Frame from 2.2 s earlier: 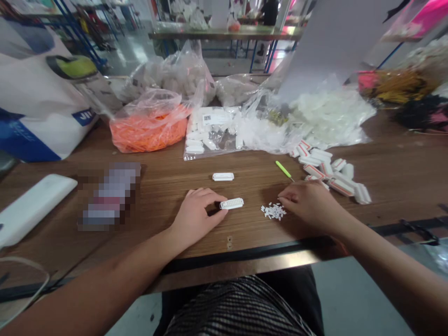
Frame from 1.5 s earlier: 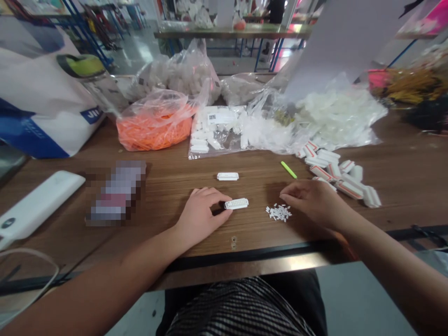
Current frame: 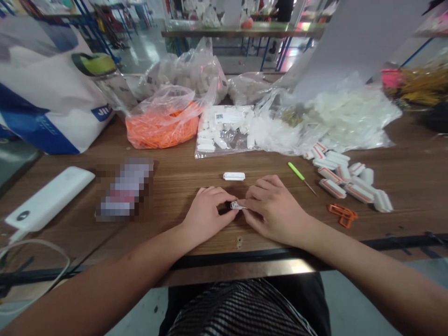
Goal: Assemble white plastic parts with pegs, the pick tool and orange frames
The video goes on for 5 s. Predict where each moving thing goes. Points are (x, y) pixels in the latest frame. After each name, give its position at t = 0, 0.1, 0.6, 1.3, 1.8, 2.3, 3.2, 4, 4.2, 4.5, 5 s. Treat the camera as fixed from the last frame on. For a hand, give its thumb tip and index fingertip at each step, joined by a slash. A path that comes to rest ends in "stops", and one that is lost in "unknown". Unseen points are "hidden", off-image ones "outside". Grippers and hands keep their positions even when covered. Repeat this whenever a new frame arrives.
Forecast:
tiny white peg: hidden hidden hidden hidden (283, 196) (238, 202) hidden hidden hidden hidden hidden
right hand: (245, 207)/(242, 208) (269, 197)/(262, 199) (301, 206)/(301, 212) (299, 203)/(303, 214) (284, 197)/(284, 203) (241, 201)/(243, 207) (266, 197)/(262, 202) (285, 196)/(290, 205) (287, 200)/(286, 204) (286, 201)/(287, 206) (243, 200)/(244, 204)

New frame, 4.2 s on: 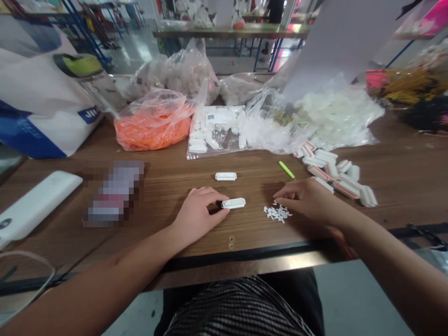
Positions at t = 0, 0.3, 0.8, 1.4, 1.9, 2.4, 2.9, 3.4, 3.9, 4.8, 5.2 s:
right hand: (278, 198)/(278, 203) (278, 200)/(278, 205) (235, 200)/(235, 204) (235, 204)/(234, 209) (273, 199)/(274, 207) (278, 204)/(280, 210) (236, 201)/(239, 206) (238, 205)/(242, 211) (280, 199)/(281, 207) (238, 198)/(239, 204) (238, 200)/(240, 205)

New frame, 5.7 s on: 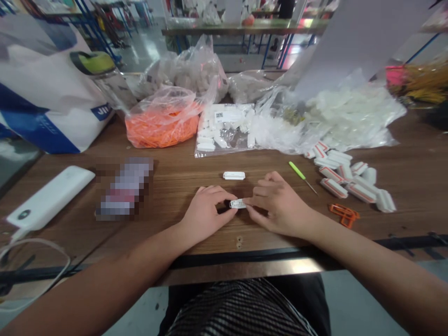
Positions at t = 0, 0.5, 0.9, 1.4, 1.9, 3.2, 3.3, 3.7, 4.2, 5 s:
tiny white peg: hidden hidden hidden (293, 207) (252, 198) hidden hidden hidden hidden hidden
right hand: (247, 204)/(244, 208) (283, 201)/(282, 209) (304, 206)/(304, 213) (300, 206)/(307, 217) (257, 198)/(257, 205) (252, 199)/(248, 203) (252, 201)/(247, 204) (250, 201)/(247, 206) (297, 205)/(298, 215) (293, 203)/(294, 209)

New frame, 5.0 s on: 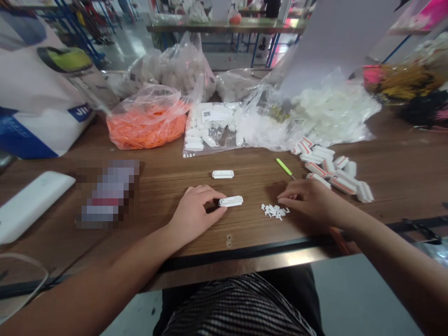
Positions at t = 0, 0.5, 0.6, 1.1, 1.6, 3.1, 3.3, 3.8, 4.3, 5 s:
right hand: (281, 199)/(282, 205) (243, 199)/(244, 204) (237, 199)/(238, 204) (235, 200)/(235, 204) (238, 204)/(237, 209) (275, 200)/(277, 205) (277, 194)/(280, 199) (271, 196)/(270, 200) (274, 195)/(274, 200) (243, 196)/(245, 202)

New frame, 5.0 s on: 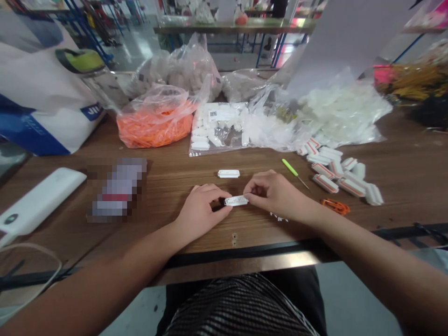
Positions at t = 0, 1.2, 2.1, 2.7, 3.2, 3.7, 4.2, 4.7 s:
tiny white peg: hidden hidden hidden hidden hidden hidden (282, 204) (253, 196)
right hand: (249, 196)/(251, 201) (282, 198)/(282, 206) (245, 196)/(247, 200) (245, 196)/(247, 199) (251, 197)/(246, 197) (271, 191)/(265, 195) (284, 203)/(286, 210) (258, 193)/(259, 199)

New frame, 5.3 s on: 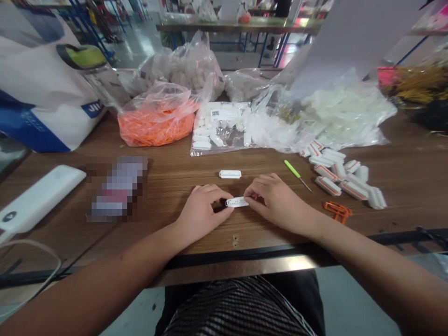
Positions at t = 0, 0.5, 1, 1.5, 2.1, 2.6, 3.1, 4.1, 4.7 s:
right hand: (247, 197)/(248, 202) (249, 202)/(247, 206) (273, 202)/(272, 207) (272, 203)/(273, 209) (273, 200)/(273, 206) (272, 198)/(274, 203) (244, 199)/(246, 203) (272, 199)/(270, 204) (271, 197)/(273, 203)

